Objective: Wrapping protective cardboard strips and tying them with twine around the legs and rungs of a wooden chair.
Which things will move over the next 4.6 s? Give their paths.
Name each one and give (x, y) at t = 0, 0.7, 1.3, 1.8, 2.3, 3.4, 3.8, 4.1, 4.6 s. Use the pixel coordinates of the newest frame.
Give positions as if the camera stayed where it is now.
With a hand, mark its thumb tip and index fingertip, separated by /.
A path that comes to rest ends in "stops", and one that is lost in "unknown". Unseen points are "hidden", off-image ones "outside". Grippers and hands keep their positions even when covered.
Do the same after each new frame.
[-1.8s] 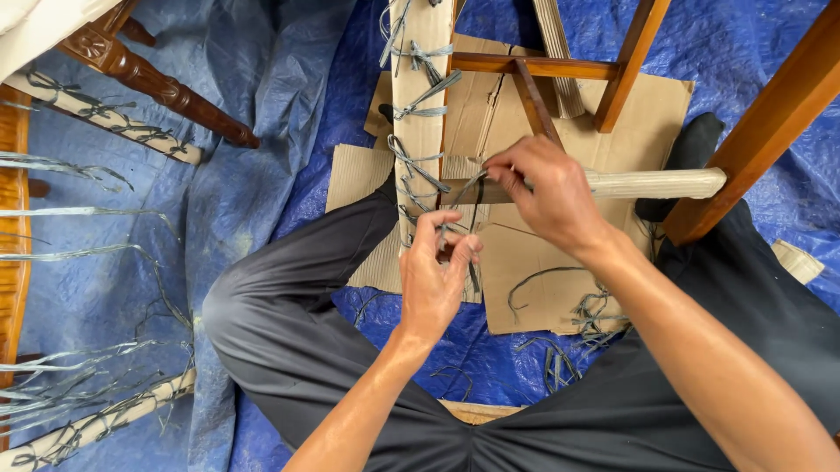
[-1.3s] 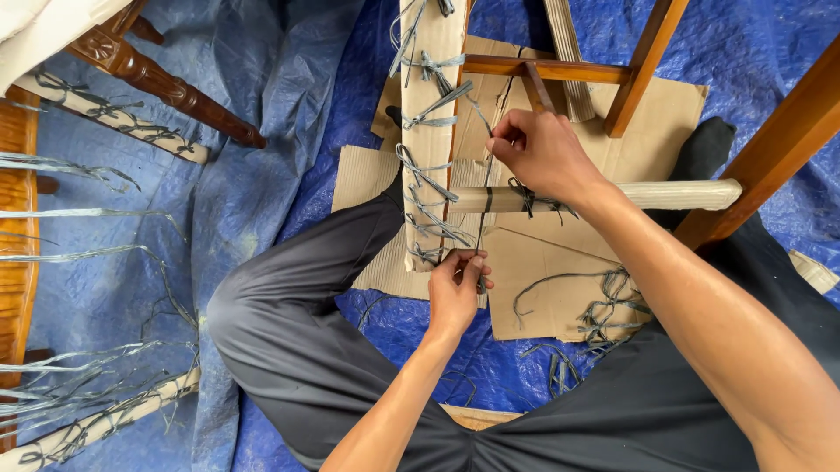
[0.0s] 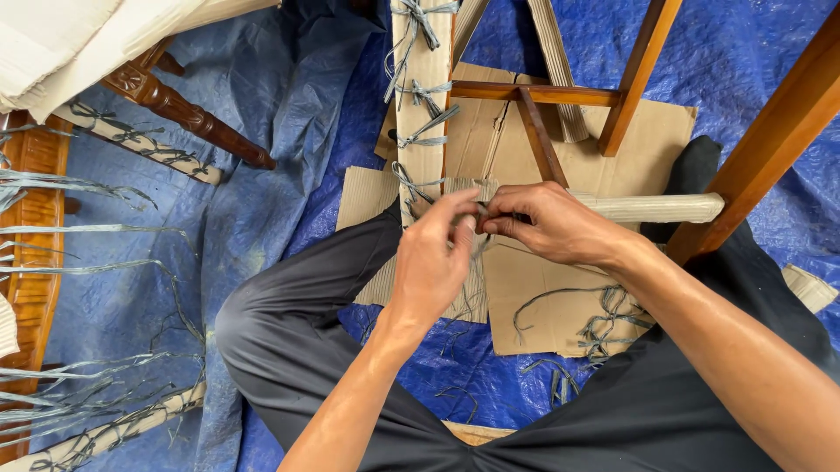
grey twine piece: (482, 212) (482, 212) (477, 211) (475, 212) (474, 206) (491, 204) (501, 216) (500, 216) (489, 202)
left hand: (470, 219)/(474, 188) (480, 220)/(478, 217) (465, 253)/(457, 266) (469, 261)/(463, 266) (473, 186)/(461, 188) (480, 206)/(473, 177) (477, 200)/(479, 191) (479, 200)/(477, 195) (477, 203)/(469, 198)
right hand: (489, 230)/(485, 225) (504, 222)/(491, 212) (491, 183)/(497, 179) (479, 193)/(482, 192) (480, 213)/(470, 202) (486, 206)/(490, 190) (490, 213)/(497, 202) stops

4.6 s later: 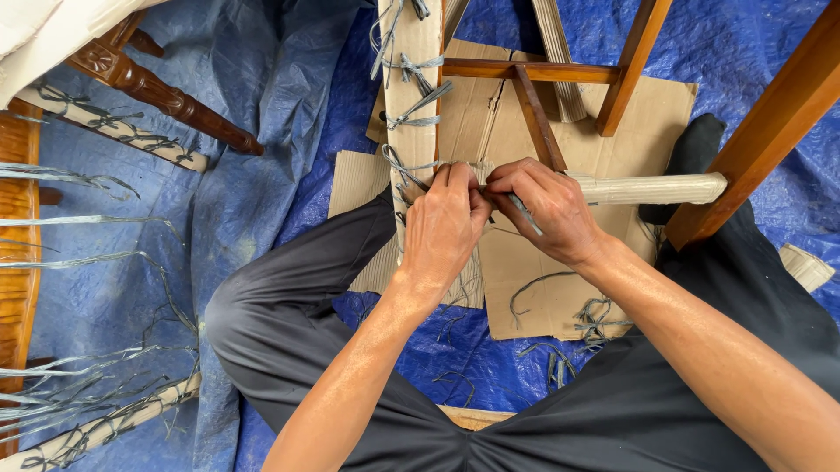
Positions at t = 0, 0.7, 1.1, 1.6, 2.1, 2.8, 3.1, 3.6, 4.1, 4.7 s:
grey twine piece: (537, 278) (537, 278) (537, 278) (558, 282) (656, 238) (677, 185) (714, 192) (703, 159) (669, 168) (673, 193)
left hand: (476, 193)/(467, 188) (470, 216)/(461, 199) (491, 280)/(491, 269) (518, 300)/(524, 283) (630, 175)/(627, 171) (643, 169)/(628, 169) (637, 211)/(644, 201) (644, 171)/(627, 167) (647, 164)/(629, 162) (652, 152)/(633, 161)
right hand: (492, 201)/(499, 188) (509, 172)/(516, 169) (540, 279)/(545, 272) (573, 285)/(574, 281) (616, 208)/(618, 205) (621, 229)/(606, 231) (674, 151)/(662, 163) (675, 212)/(661, 214) (608, 199)/(622, 188) (599, 221)/(582, 227)

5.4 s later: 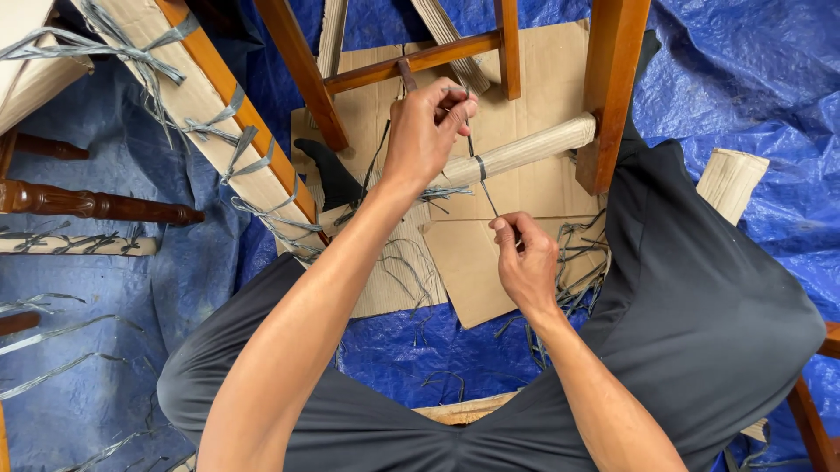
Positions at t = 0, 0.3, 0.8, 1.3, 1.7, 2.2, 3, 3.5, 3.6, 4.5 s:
grey twine piece: (479, 167) (479, 166) (497, 170) (505, 162) (512, 183) (497, 167) (506, 179) (481, 165) (486, 171) (484, 164)
left hand: (474, 101)/(474, 102) (470, 97)/(469, 103) (497, 163)/(502, 148) (495, 165)/(497, 157) (501, 181)/(500, 164) (469, 155)/(483, 157) (497, 153)/(486, 162) (476, 134)/(468, 138) (482, 143)/(475, 138) (476, 160)/(477, 148)
right hand: (498, 216)/(495, 219) (479, 215)/(471, 222) (523, 191)/(521, 197) (491, 169)/(493, 164) (493, 172)/(488, 164) (489, 170)/(482, 160) (489, 163)/(501, 161) (491, 192)/(498, 195) (502, 181)/(509, 184) (493, 170)/(501, 174)

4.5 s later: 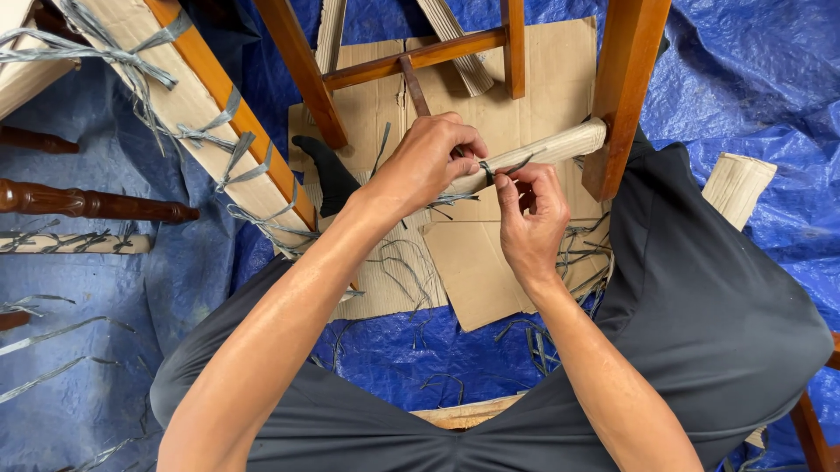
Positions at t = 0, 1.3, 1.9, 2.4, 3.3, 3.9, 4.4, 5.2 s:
grey twine piece: (488, 170) (491, 162) (485, 177) (492, 177) (502, 177) (494, 174) (488, 197) (488, 197)
grey twine piece: hidden hidden hidden hidden hidden hidden (545, 270) (522, 281)
left hand: (480, 167)/(481, 154) (483, 180)/(481, 164) (482, 172)/(494, 147) (482, 166)/(481, 143) (489, 164)/(478, 154) (494, 177)/(491, 155) (418, 318)/(401, 293) (454, 336)/(454, 326)
right hand: (497, 176)/(505, 181) (490, 167)/(488, 170) (492, 177)/(491, 171) (493, 173)/(498, 162) (497, 172)/(508, 170) (503, 211)/(508, 212) (492, 265)/(494, 256) (523, 283)/(525, 278)

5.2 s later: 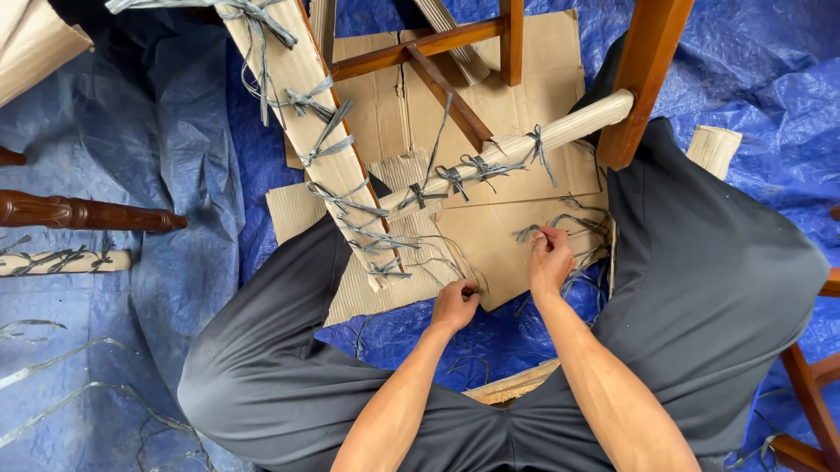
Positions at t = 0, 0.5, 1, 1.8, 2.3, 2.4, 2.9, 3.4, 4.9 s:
grey twine piece: (541, 232) (534, 253) (556, 260) (540, 134) (548, 88) (560, 104) (598, 95) (583, 61) (565, 100)
left hand: (477, 296)/(475, 287) (516, 249)/(526, 245) (572, 267)/(580, 264) (542, 81)/(515, 103) (559, 78)/(535, 88) (568, 78)/(551, 81) (580, 114)/(587, 105) (580, 88)/(581, 80) (559, 54)/(549, 64)
right hand: (541, 235)/(541, 231) (539, 269)/(539, 252) (572, 276)/(562, 282) (537, 126)/(529, 126) (545, 131)/(531, 138) (557, 146)/(543, 152) (599, 47)/(592, 63) (586, 24)/(572, 44) (570, 143)/(561, 151)

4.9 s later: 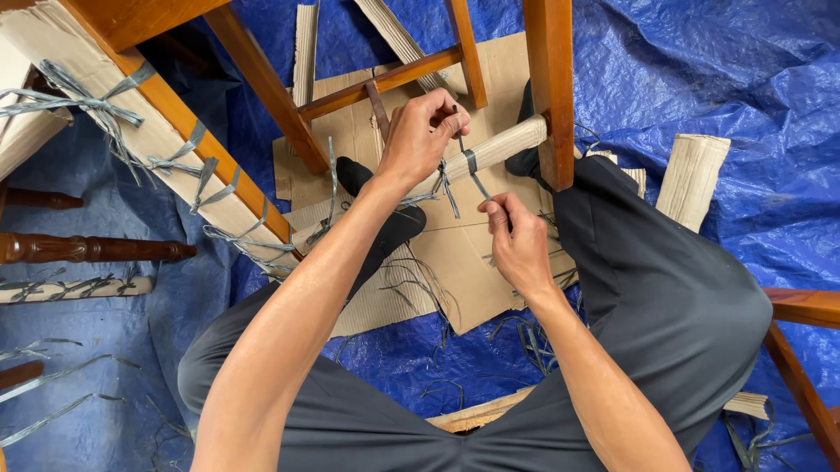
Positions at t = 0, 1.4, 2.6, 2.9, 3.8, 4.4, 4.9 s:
grey twine piece: (471, 163) (474, 162) (482, 145) (488, 144) (483, 148) (474, 157) (479, 159)
left hand: (465, 117)/(457, 126) (462, 105)/(449, 107) (480, 155)/(480, 137) (477, 164)/(472, 157) (492, 127)/(459, 159) (483, 125)/(466, 132) (484, 142)/(477, 137)
right hand: (488, 203)/(484, 209) (476, 198)/(477, 197) (482, 147)/(476, 156) (484, 147)/(478, 154) (479, 150)/(489, 146) (479, 168)/(489, 167) (497, 153)/(502, 159)

